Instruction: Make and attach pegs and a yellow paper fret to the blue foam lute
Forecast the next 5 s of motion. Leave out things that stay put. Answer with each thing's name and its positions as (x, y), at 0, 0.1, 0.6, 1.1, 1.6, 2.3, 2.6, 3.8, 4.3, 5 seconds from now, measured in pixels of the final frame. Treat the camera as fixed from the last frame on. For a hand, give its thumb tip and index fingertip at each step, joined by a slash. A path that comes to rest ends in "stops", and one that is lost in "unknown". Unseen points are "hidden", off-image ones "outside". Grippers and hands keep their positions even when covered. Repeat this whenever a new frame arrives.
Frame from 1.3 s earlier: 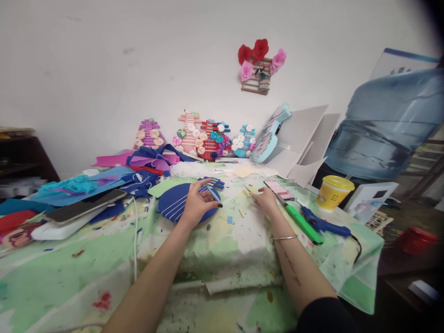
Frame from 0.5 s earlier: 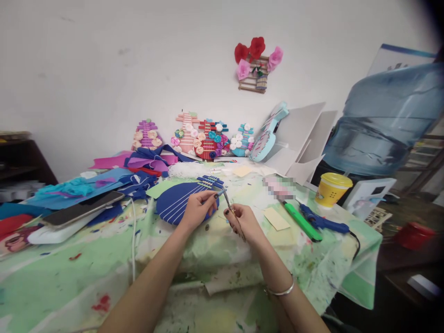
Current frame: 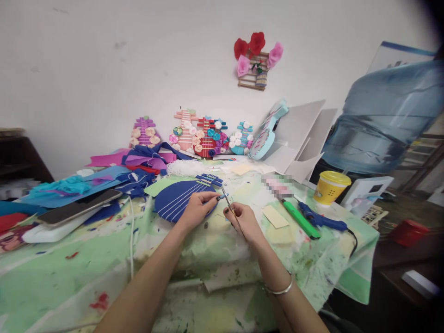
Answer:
gold-handled scissors: (232, 211) (232, 211) (233, 211) (233, 211) (233, 210) (232, 209) (238, 209) (236, 206) (241, 208) (237, 209)
right hand: (224, 210)/(232, 219) (225, 210)/(233, 219) (225, 209)/(234, 220) (225, 209)/(236, 220) (225, 209)/(233, 220) (223, 208)/(233, 221) (228, 206)/(236, 217) (227, 209)/(238, 212) (231, 210)/(239, 214) (226, 211)/(236, 216)

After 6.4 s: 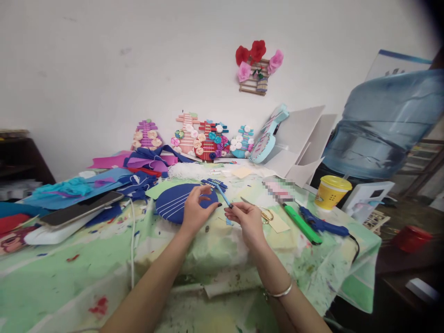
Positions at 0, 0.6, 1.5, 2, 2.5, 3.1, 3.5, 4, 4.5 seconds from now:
dark blue foam lute: (185, 200) (185, 200) (208, 182) (212, 186) (212, 186) (211, 197) (204, 207) stops
thin light blue strip: (223, 195) (218, 201) (216, 183) (219, 182) (220, 182) (221, 184) (218, 189) (216, 195) (212, 195)
blue hot glue gun: (318, 223) (318, 223) (318, 223) (318, 223) (318, 223) (318, 223) (318, 223) (316, 222) (342, 196)
left hand: (218, 202)/(212, 186) (221, 210)/(213, 189) (223, 195)/(208, 175) (223, 193)/(212, 172) (223, 194)/(214, 171) (223, 195)/(215, 171) (222, 202)/(214, 179) (218, 205)/(213, 184) (211, 209)/(215, 184)
right hand: (230, 205)/(229, 206) (227, 204)/(226, 209) (230, 203)/(234, 196) (232, 212)/(235, 204) (231, 213)/(231, 204) (227, 214)/(231, 209) (281, 215)/(275, 210) (331, 231)/(320, 218) (327, 202)/(325, 200)

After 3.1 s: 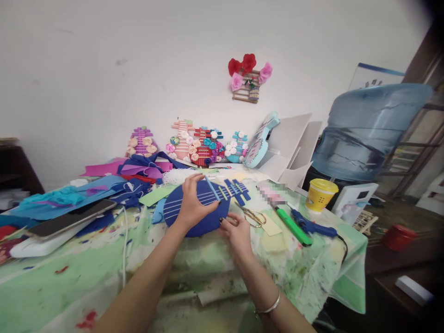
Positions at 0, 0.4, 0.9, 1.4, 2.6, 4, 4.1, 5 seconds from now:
dark blue foam lute: (203, 203) (197, 213) stops
thin light blue strip: (213, 190) (210, 195) (209, 200) (205, 201) (203, 204) stops
blue hot glue gun: (310, 226) (310, 226) (307, 224) (325, 198) (238, 227) (244, 213) (244, 215) (240, 222)
left hand: (216, 200)/(208, 177) (214, 207)/(207, 185) (211, 210)/(206, 190) (203, 214)/(207, 190) (201, 218)/(209, 192) (200, 225)/(213, 197) (199, 224)/(213, 196) (199, 221)/(211, 194)
right hand: (219, 218)/(224, 214) (273, 218)/(267, 214) (321, 232)/(311, 220) (313, 204)/(312, 202) (232, 239)/(240, 260) (239, 222)/(246, 244) (239, 225)/(245, 246) (235, 234)/(243, 256)

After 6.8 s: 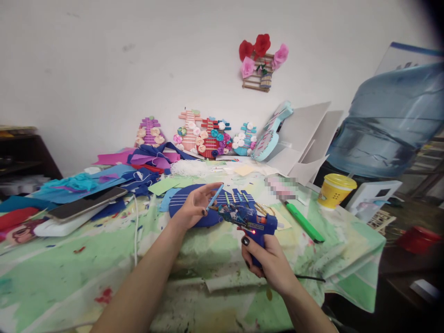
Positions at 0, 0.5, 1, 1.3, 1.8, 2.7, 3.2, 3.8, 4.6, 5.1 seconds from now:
dark blue foam lute: (206, 203) (206, 203) (206, 203) (206, 203) (206, 203) (206, 203) (206, 203) (206, 203) (206, 199) (207, 189)
thin light blue strip: (215, 197) (216, 198) (216, 199) (216, 200) (216, 200) (217, 202) (216, 201) (213, 198) (211, 193) (221, 188)
blue hot glue gun: (250, 222) (251, 223) (253, 220) (256, 218) (253, 215) (256, 206) (279, 206) (324, 221) (328, 222) (328, 222)
left hand: (210, 211)/(219, 185) (212, 213)/(221, 185) (212, 216)/(222, 185) (211, 216)/(222, 185) (212, 218)/(222, 186) (213, 219)/(224, 187) (212, 219)/(223, 187) (209, 212)/(219, 184) (210, 206)/(214, 179) (224, 202)/(221, 176)
right hand: (243, 236)/(247, 251) (243, 237)/(248, 252) (245, 232)/(250, 253) (247, 229)/(254, 251) (246, 224)/(252, 247) (248, 216)/(254, 237) (270, 216)/(270, 214) (331, 225)/(329, 216) (220, 207)/(224, 208) (227, 207)/(229, 205)

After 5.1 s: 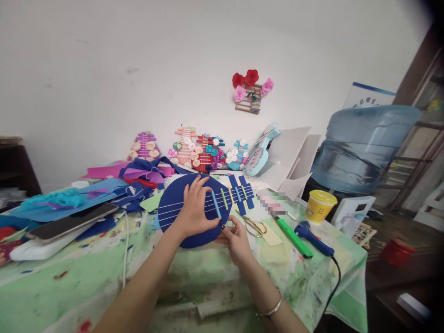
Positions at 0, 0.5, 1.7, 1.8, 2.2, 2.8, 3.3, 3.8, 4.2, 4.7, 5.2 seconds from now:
dark blue foam lute: (203, 206) (203, 208) (204, 207) (204, 207) (203, 208) (204, 207) (205, 207) (205, 207) (205, 208) (213, 201) (215, 202)
thin light blue strip: (216, 204) (213, 205) (212, 202) (212, 202) (213, 202) (213, 203) (214, 203) (214, 203) (214, 204) (218, 192) (219, 193)
left hand: (219, 219)/(216, 193) (217, 218)/(214, 194) (214, 216)/(212, 192) (214, 215)/(212, 192) (215, 215)/(214, 192) (216, 215)/(214, 193) (216, 214)/(215, 191) (216, 215)/(217, 190) (218, 216)/(217, 186) (207, 185)/(200, 164) (209, 186)/(203, 181)
right hand: (220, 223)/(223, 222) (220, 225)/(222, 222) (219, 226)/(219, 219) (220, 226)/(220, 219) (219, 226)/(219, 219) (219, 226)/(219, 219) (219, 226)/(219, 219) (219, 225)/(219, 219) (220, 226)/(219, 220) (234, 209)/(230, 204) (239, 195)/(232, 186)

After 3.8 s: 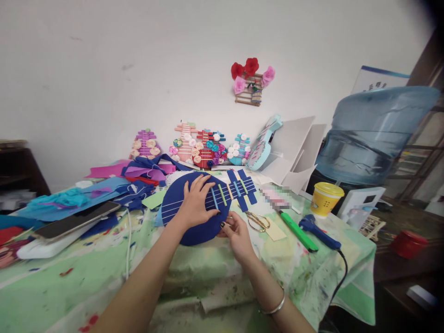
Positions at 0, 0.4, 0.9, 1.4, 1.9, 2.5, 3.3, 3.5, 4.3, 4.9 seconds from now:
dark blue foam lute: (205, 203) (205, 203) (213, 197) stops
thin light blue strip: (214, 199) (215, 200) (218, 188) stops
left hand: (217, 210)/(217, 185) (219, 211)/(217, 181) (206, 180)/(198, 159) (208, 181)/(202, 176) (205, 183)/(198, 178) (206, 183)/(200, 180) (206, 183)/(200, 181) (205, 183)/(200, 181) (208, 185)/(200, 180) (209, 185)/(201, 180)
right hand: (220, 221)/(220, 215) (221, 221)/(221, 216) (235, 204)/(231, 199) (240, 190)/(232, 181) (230, 188)/(231, 182) (231, 189)/(232, 185) (231, 188)/(231, 185) (230, 189)/(231, 185) (226, 188)/(232, 189) (226, 188)/(233, 190)

